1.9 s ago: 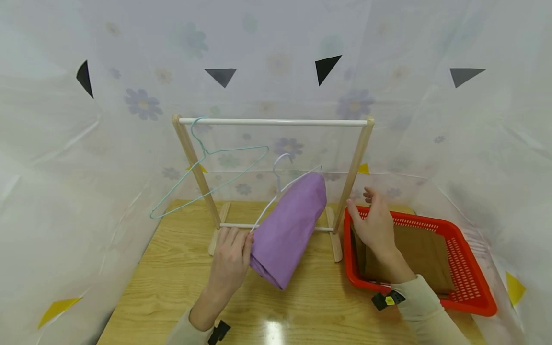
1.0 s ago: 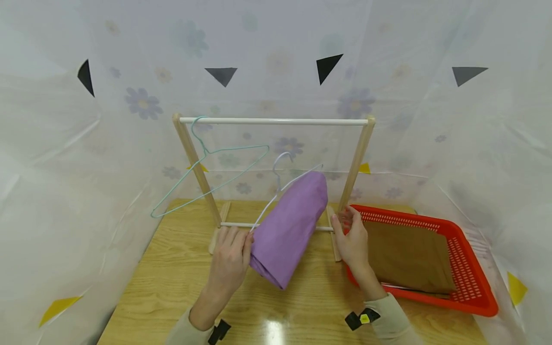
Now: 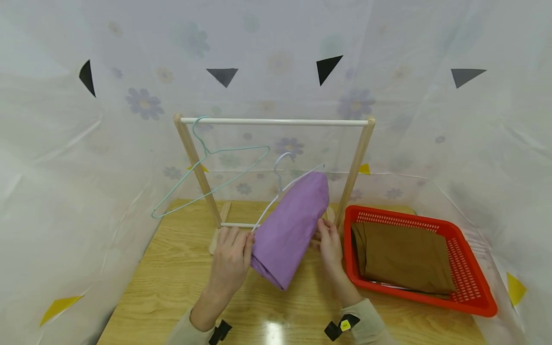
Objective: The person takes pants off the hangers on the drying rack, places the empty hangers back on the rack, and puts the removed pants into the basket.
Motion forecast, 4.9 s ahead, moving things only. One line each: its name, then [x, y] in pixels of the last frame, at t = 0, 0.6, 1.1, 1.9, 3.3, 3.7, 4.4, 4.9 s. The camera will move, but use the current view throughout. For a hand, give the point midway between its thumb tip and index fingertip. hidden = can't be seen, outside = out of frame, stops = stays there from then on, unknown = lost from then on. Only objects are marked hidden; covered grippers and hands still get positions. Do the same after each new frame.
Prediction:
purple pants: [292, 230] [293, 230] [293, 229] [292, 228] [293, 225] [294, 220] [293, 213] [294, 211]
right hand: [323, 219] [317, 217] [319, 213] [311, 212] [315, 204] [310, 200] [309, 189] [310, 186]

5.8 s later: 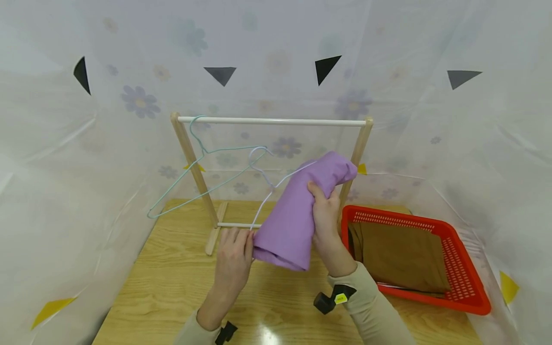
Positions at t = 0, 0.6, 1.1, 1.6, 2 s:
purple pants: [297, 208] [300, 205] [302, 204] [305, 203] [310, 204]
right hand: [316, 179] [320, 174] [322, 173] [325, 171] [330, 170]

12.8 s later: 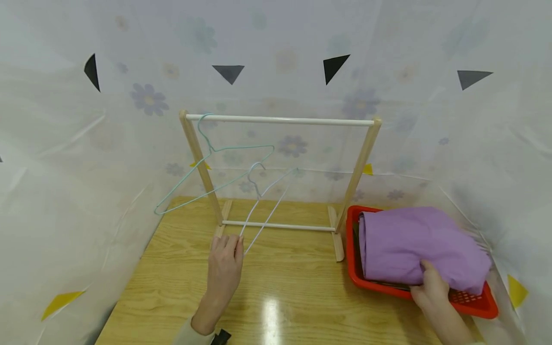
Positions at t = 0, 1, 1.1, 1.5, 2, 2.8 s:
right hand: [428, 255] [444, 260] [443, 255] [439, 232] [436, 212] unknown

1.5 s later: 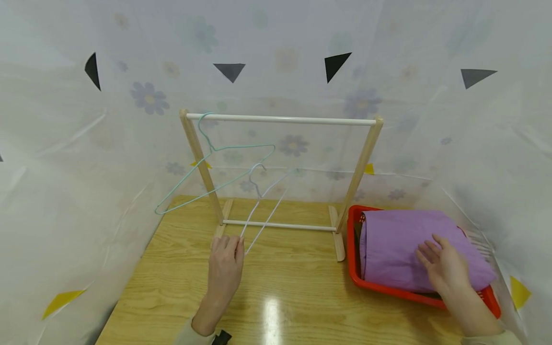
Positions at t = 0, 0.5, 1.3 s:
right hand: [441, 233] [438, 212] unknown

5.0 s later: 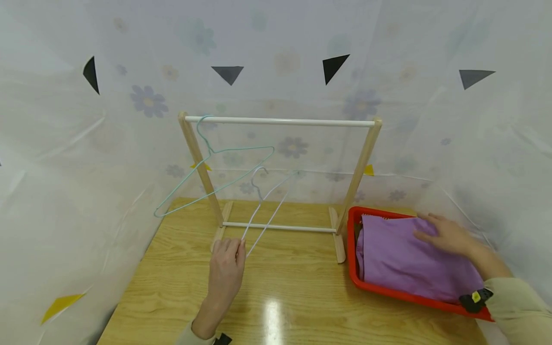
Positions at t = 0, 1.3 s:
right hand: [418, 225] [412, 245]

